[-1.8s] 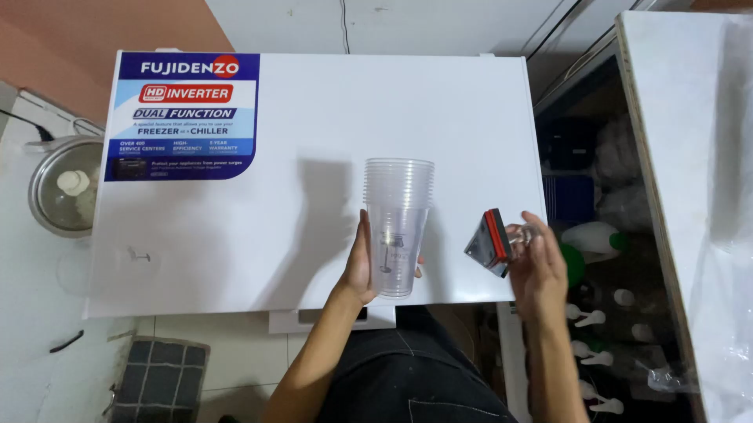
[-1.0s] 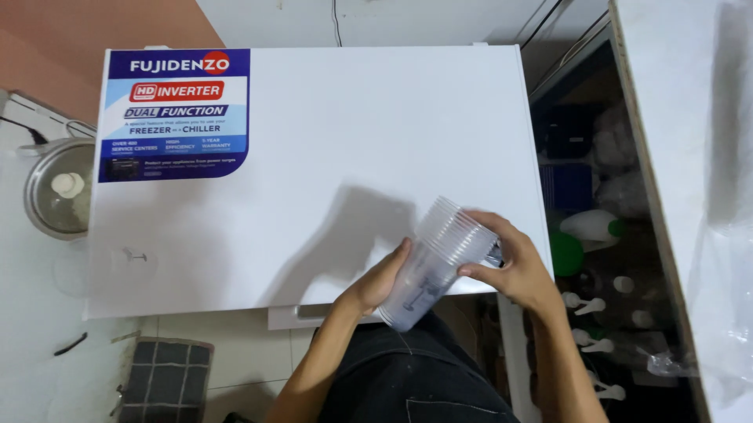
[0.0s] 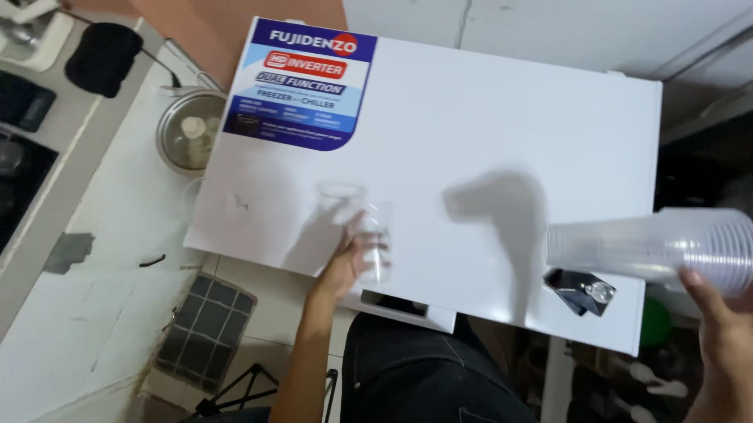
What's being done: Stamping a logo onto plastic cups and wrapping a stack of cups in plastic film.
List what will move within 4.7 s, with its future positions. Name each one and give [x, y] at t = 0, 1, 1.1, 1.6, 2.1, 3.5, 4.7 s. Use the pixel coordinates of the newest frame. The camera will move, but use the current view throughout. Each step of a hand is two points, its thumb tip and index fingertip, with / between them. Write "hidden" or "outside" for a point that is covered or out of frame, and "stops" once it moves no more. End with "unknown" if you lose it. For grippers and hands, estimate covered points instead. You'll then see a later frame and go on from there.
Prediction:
stack of clear plastic cups: [653, 248] [497, 277] [500, 282] [495, 246] [512, 227] [502, 233] [514, 272]
black and red stamp with clear knob: [587, 290] [587, 290] [587, 290] [583, 286] [558, 279] [630, 274] [588, 284]
clear plastic cup: [374, 241] [236, 154] stops
left hand: [357, 238]/[368, 213] [466, 258]/[473, 231] [486, 283]/[495, 259] [471, 230]/[501, 245] [495, 221]/[501, 201] [474, 215]/[522, 239] [484, 238]/[524, 269]
right hand: [675, 275]/[718, 263] [522, 291]/[539, 280] [537, 286]/[550, 263] [587, 290]/[595, 282] [541, 306]/[562, 282] [694, 293]/[664, 280] [548, 276]/[555, 249]

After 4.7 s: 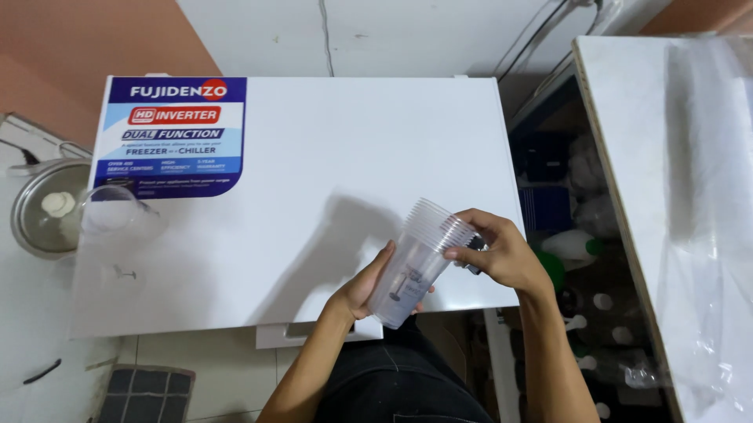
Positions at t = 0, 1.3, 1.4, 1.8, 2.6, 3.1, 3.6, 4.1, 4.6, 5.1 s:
stack of clear plastic cups: [419, 262] [374, 265] [377, 269] [395, 240] [395, 234] [392, 234] [397, 235] [383, 229] [394, 242] [404, 274]
black and red stamp with clear knob: [475, 247] [475, 247] [475, 247] [475, 247] [476, 257] [433, 269] [430, 266] [448, 238] [483, 247] [471, 255]
left hand: [387, 238]/[431, 258] [320, 270]/[334, 249] [356, 263]/[376, 240] [360, 230]/[403, 233] [365, 223]/[408, 229] [365, 228]/[392, 220] [367, 229]/[395, 222] [365, 222]/[400, 227] [371, 229]/[411, 248] [382, 247]/[419, 275]
right hand: [443, 258]/[447, 234] [388, 266]/[396, 244] [387, 264]/[391, 238] [499, 261]/[519, 242] [491, 260]/[491, 247] [420, 288]/[435, 266] [418, 286]/[434, 263] [478, 237]/[457, 234] [480, 241]/[496, 232] [441, 284]/[439, 258]

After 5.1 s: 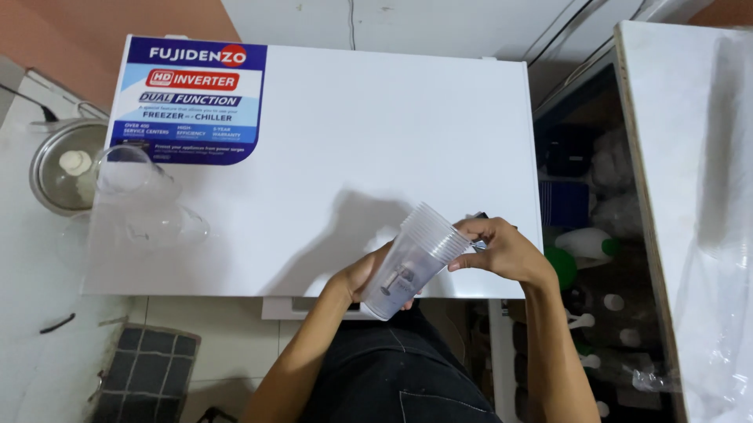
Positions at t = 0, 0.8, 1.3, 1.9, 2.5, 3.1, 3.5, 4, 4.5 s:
stack of clear plastic cups: [412, 261] [450, 206] [432, 239] [474, 178] [416, 234] [493, 206] [501, 211] [467, 225] [430, 262]
clear plastic cup: hidden [245, 266] [221, 185] [320, 193] [372, 251] [363, 238] [208, 188] [190, 175] [190, 175]
left hand: [391, 234]/[427, 263] [308, 283]/[258, 246] [271, 201]/[216, 200] [334, 225]/[313, 200] [371, 266]/[369, 231] [346, 254]/[348, 226] [244, 194]/[239, 182] [262, 200]/[209, 207] [413, 263]/[426, 248]
right hand: [449, 271]/[448, 246] [479, 217]/[481, 208] [455, 254]/[459, 244] [461, 208]/[476, 199] [445, 242]/[441, 232] [523, 221]/[523, 210] [528, 226]/[532, 211] [488, 233]/[491, 225] [500, 225]/[502, 214]

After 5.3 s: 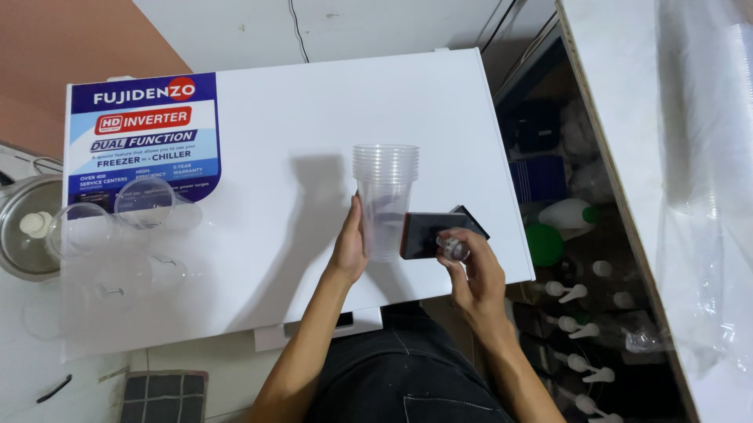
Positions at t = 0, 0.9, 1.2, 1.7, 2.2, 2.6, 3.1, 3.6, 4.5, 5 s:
stack of clear plastic cups: [385, 200] [383, 200] [393, 206] [408, 244] [523, 178] [447, 196] [405, 247] [402, 223] [398, 211] [391, 213]
black and red stamp with clear knob: [434, 236] [461, 206] [475, 210] [461, 221] [461, 221] [461, 221] [461, 221] [476, 222] [422, 231] [475, 211]
clear plastic cup: hidden hidden hidden hidden [261, 226] [189, 229] [199, 225] stops
left hand: [355, 199]/[379, 185] [362, 197]/[401, 204] [359, 197]/[406, 208] [386, 224]/[414, 234] [312, 246]/[262, 214] [253, 234]/[202, 229] [380, 228]/[393, 213] [375, 214]/[408, 209] [368, 201]/[393, 191] [358, 197]/[407, 202]
right hand: [444, 258]/[451, 232] [493, 214]/[479, 187] [484, 213]/[493, 196] [435, 246]/[437, 230] [549, 192]/[559, 192] [474, 203]/[476, 194] [424, 242]/[427, 228] [482, 222]/[489, 215] [426, 254]/[428, 230] [514, 214]/[502, 199]

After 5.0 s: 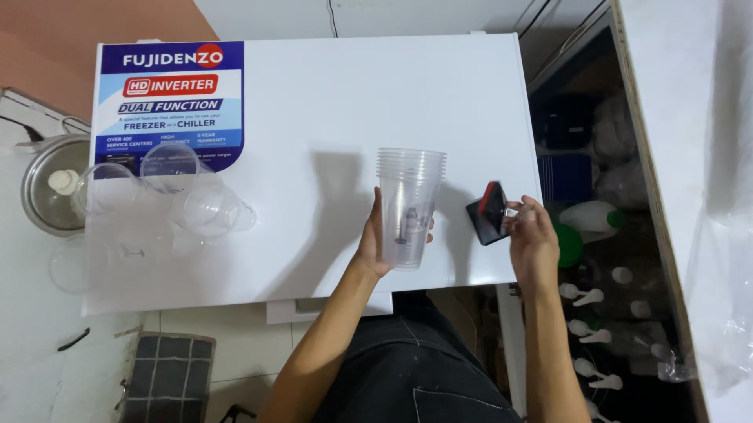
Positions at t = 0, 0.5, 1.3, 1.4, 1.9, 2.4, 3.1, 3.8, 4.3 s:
stack of clear plastic cups: [408, 206] [418, 228] [514, 175] [501, 186] [471, 209] [454, 226] [443, 217] [439, 219] [432, 228]
clear plastic cup: hidden hidden [331, 191] [291, 175] [261, 148] [247, 150] [345, 169] [243, 146] [238, 152]
left hand: [375, 188]/[425, 195] [386, 205]/[430, 217] [324, 199]/[313, 184] [306, 187]/[276, 176] [309, 183]/[266, 191] [294, 165]/[279, 142] [313, 162]/[312, 159] [256, 157]/[257, 155] [410, 273]/[400, 196]
right hand: [537, 211]/[524, 195] [493, 196]/[506, 166] [550, 182]/[551, 182] [537, 190]/[538, 190] [504, 211]/[503, 207] [481, 226]/[480, 223] [446, 234]/[451, 224] [440, 244]/[443, 233] [431, 254]/[433, 238]

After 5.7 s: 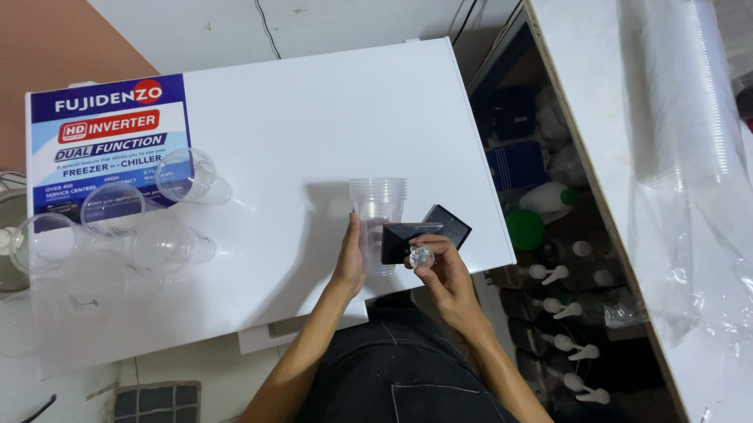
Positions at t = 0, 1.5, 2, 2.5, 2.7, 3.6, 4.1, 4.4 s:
stack of clear plastic cups: [378, 222] [380, 238] [395, 231] [453, 190] [424, 205] [392, 240] [372, 212] [372, 212]
black and red stamp with clear knob: [412, 244] [439, 229] [439, 229] [439, 229] [439, 229] [449, 217] [427, 225] [403, 230]
clear plastic cup: hidden hidden [367, 266] [266, 226] [236, 217] [229, 213] stops
left hand: [350, 215]/[385, 220] [355, 223]/[392, 225] [358, 232]/[392, 247] [302, 246]/[263, 220] [277, 224]/[213, 212] [368, 228]/[383, 216] [345, 204]/[354, 194] [349, 207]/[359, 189]
right hand: [417, 266]/[417, 252] [449, 213]/[467, 189] [418, 225]/[416, 226] [486, 189]/[483, 189] [456, 202]/[452, 202] [456, 212]/[464, 193] [444, 235]/[439, 217] [413, 248]/[413, 225]

